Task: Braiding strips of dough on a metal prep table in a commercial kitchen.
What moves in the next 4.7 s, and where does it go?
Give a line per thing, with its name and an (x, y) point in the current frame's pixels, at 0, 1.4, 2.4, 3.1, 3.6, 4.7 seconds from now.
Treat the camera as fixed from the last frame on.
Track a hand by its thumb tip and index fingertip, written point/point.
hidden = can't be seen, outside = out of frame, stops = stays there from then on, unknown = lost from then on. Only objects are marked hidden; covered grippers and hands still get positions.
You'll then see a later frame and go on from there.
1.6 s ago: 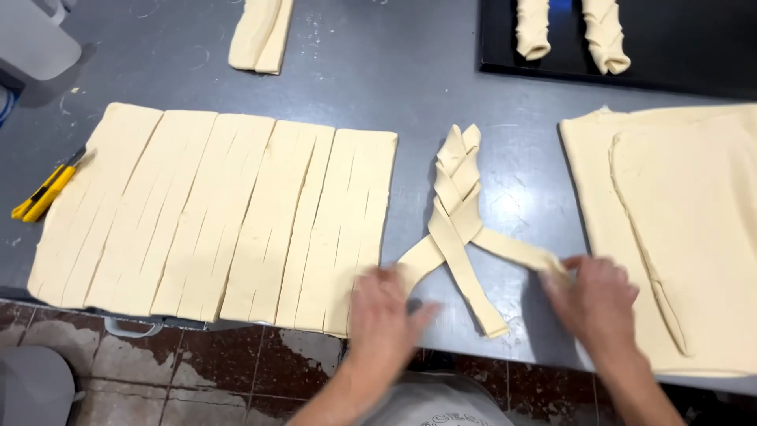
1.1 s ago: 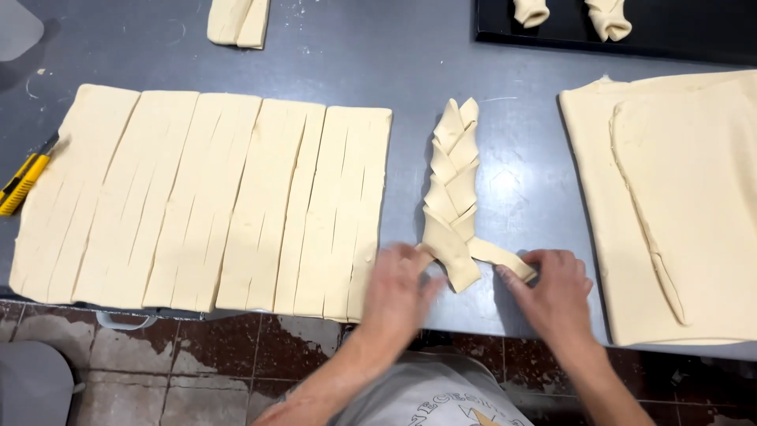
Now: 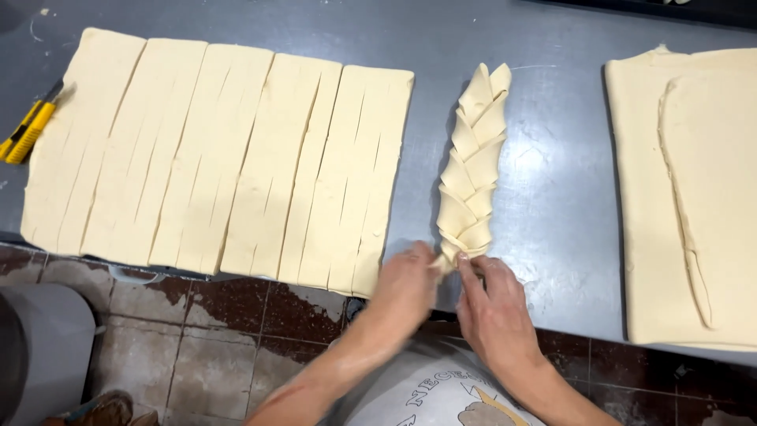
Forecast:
three-strand dough braid: (472, 168) (473, 174) (586, 97) stops
three-strand dough piece: (356, 180) (356, 180) (373, 145) (452, 103) (450, 119) (399, 93)
left hand: (436, 268)/(426, 264) (458, 53)/(460, 58) (467, 73)/(404, 59) (380, 121)/(371, 125) (452, 256)/(469, 227) (262, 57)/(253, 24)
right hand: (465, 296)/(464, 256) (487, 181)/(528, 148) (424, 250)/(453, 197) (437, 179)/(429, 180) (611, 181)/(592, 183) (414, 224)/(423, 202)

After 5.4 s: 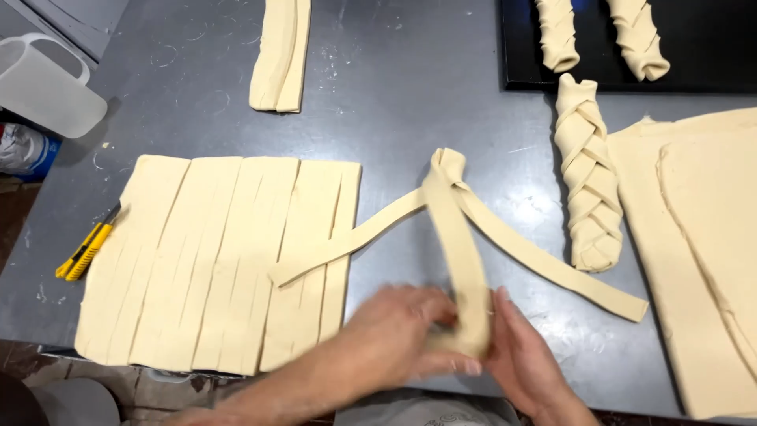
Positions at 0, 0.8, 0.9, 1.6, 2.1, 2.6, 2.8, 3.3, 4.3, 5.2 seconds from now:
three-strand dough piece: (450, 225) (461, 252) (455, 257) (418, 276) (404, 289) (398, 293) (396, 295) (377, 288) (282, 312) (351, 270)
left hand: (460, 335)/(450, 286) (403, 204)/(401, 189) (342, 232)/(325, 216) (403, 368)/(367, 317) (433, 379)/(411, 322) (437, 380)/(424, 353) (407, 364)/(379, 334) (408, 349)/(395, 330) (343, 283)/(346, 281) (395, 198)/(396, 190)
right hand: (491, 299)/(455, 290) (591, 314)/(615, 286) (597, 315)/(627, 294) (565, 330)/(596, 319) (530, 345)/(557, 332) (484, 358)/(513, 334) (472, 351)/(479, 340) (452, 375)/(467, 354) (384, 313)/(390, 308) (456, 295)/(482, 280)

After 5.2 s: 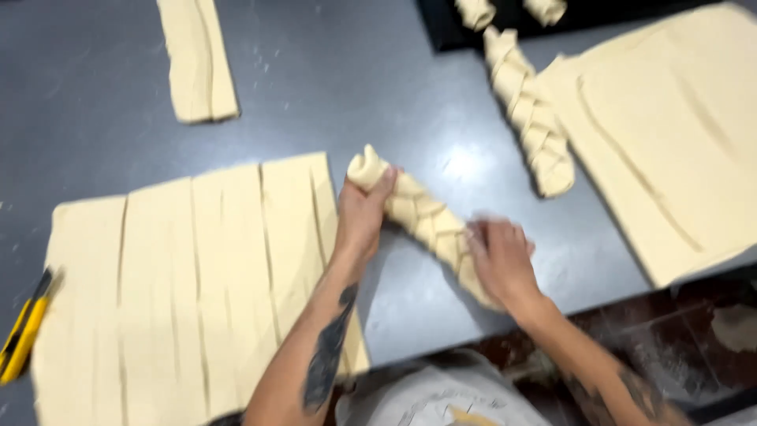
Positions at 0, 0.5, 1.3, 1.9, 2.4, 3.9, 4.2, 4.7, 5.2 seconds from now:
three-strand dough piece: (432, 225) (493, 46) (493, 46) hidden hidden hidden hidden hidden hidden
three-strand dough piece: (305, 260) (305, 260) (361, 178) (389, 175) (383, 189) (392, 197) (405, 192) (340, 215) (363, 223)
left hand: (388, 170)/(381, 164) (393, 96)/(359, 99) (387, 21)/outside (296, 224)/(281, 216) (395, 278)/(407, 250) (374, 173)/(352, 145) (333, 175)/(322, 164) (239, 266)/(228, 269) (295, 314)/(276, 310)
right hand: (467, 245)/(482, 226) (551, 197)/(554, 180) (344, 305)/(338, 284) (424, 257)/(422, 249) (502, 171)/(499, 163) (462, 245)/(463, 253) (506, 189)/(514, 159) (420, 311)/(416, 264) (393, 330)/(401, 275)

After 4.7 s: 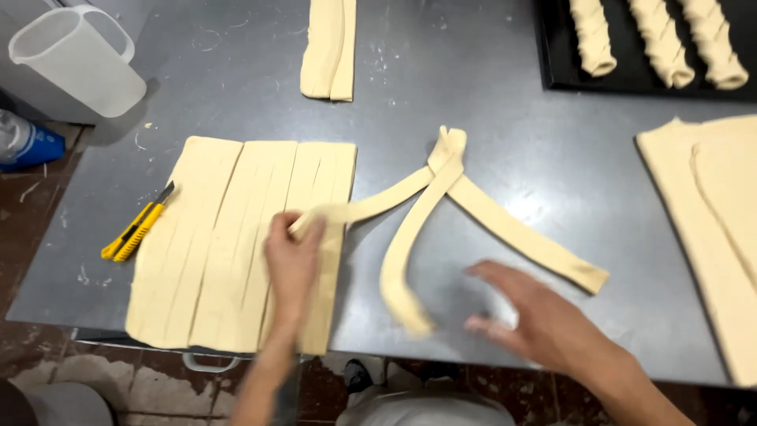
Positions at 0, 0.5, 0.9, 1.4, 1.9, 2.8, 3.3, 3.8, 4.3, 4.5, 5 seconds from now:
three-strand dough piece: (423, 211) (441, 223) (444, 232) (440, 229) (442, 224) (445, 214) (425, 237) (475, 212) (567, 202) stops
three-strand dough piece: (317, 201) (317, 201) (317, 201) (317, 201) (317, 201) (317, 201) (317, 201) (317, 201) (307, 246) (288, 243) (367, 191)
left hand: (331, 226)/(318, 227) (363, 284)/(345, 276) (389, 312)/(358, 288) (414, 313)/(384, 283) (422, 304)/(403, 285) (416, 164)/(399, 152) (358, 155)/(384, 160) (487, 112)/(488, 111) (351, 156)/(322, 139) (329, 168)/(300, 163) (363, 126)/(354, 141)
right hand: (480, 318)/(486, 274) (447, 328)/(468, 281) (516, 285)/(531, 268) (486, 293)/(498, 278) (460, 314)/(478, 302) (402, 277)/(454, 247) (438, 266)/(447, 225) (487, 298)/(506, 295) (577, 322)/(593, 313) (418, 307)/(437, 280) (347, 265)/(352, 259)

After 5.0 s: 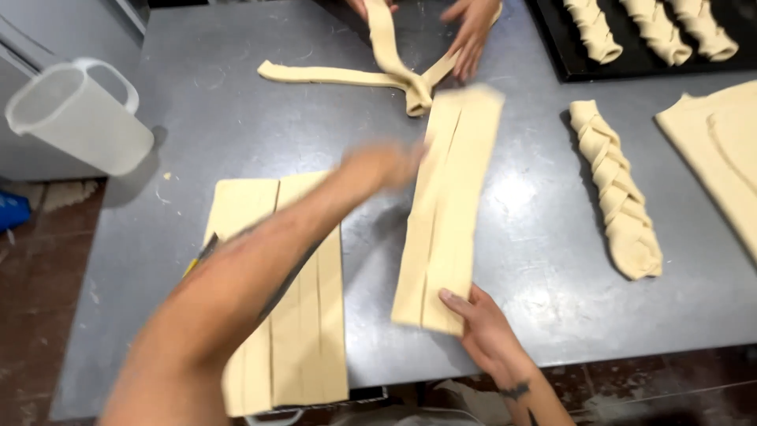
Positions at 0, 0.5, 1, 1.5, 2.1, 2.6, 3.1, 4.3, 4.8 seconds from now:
three-strand dough piece: (447, 213) (487, 220) (475, 207) (400, 216) (404, 213) (475, 222) (471, 218) (467, 219) (454, 240)
left hand: (439, 148)/(416, 164) (351, 237)/(343, 221) (436, 236)/(451, 241) (281, 227)/(257, 213) (333, 208)/(316, 194) (476, 201)/(442, 175) (377, 294)/(348, 275) (349, 299)/(340, 294) (427, 333)/(392, 311)
right hand: (442, 291)/(434, 283) (546, 302)/(537, 297) (540, 221)/(527, 189) (428, 219)/(438, 179) (501, 281)/(479, 268) (606, 274)/(612, 255) (616, 287)/(648, 273) (624, 223)/(643, 211) (581, 259)/(603, 243)

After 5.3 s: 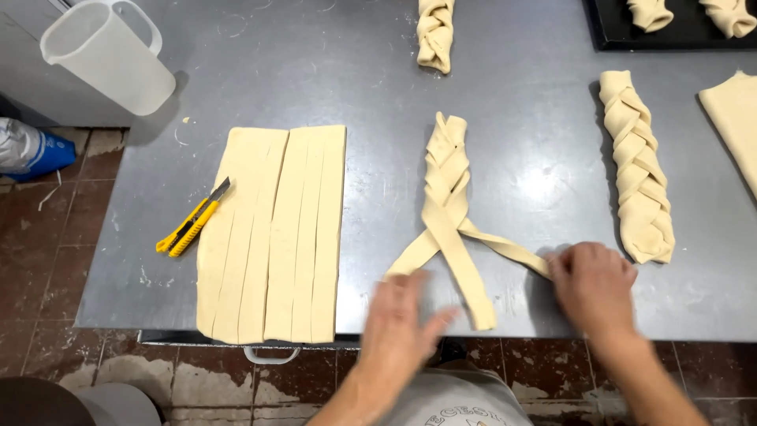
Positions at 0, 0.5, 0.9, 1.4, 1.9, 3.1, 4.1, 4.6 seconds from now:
three-strand dough piece: (446, 213) (444, 213) (447, 210) (441, 205) (444, 202) (455, 161) (582, 169) (582, 169)
left hand: (444, 306)/(422, 276) (383, 271)/(370, 256) (433, 299)/(411, 269) (423, 307)/(421, 285) (415, 295)/(412, 287) (405, 91)/(424, 104) (473, 94)/(443, 82) unknown
right hand: (536, 261)/(555, 265) (513, 257)/(519, 235) (495, 293)/(522, 273) (445, 306)/(469, 279) (440, 309)/(437, 283) (462, 271)/(483, 223) (689, 267)/(692, 257) (455, 285)/(454, 276)

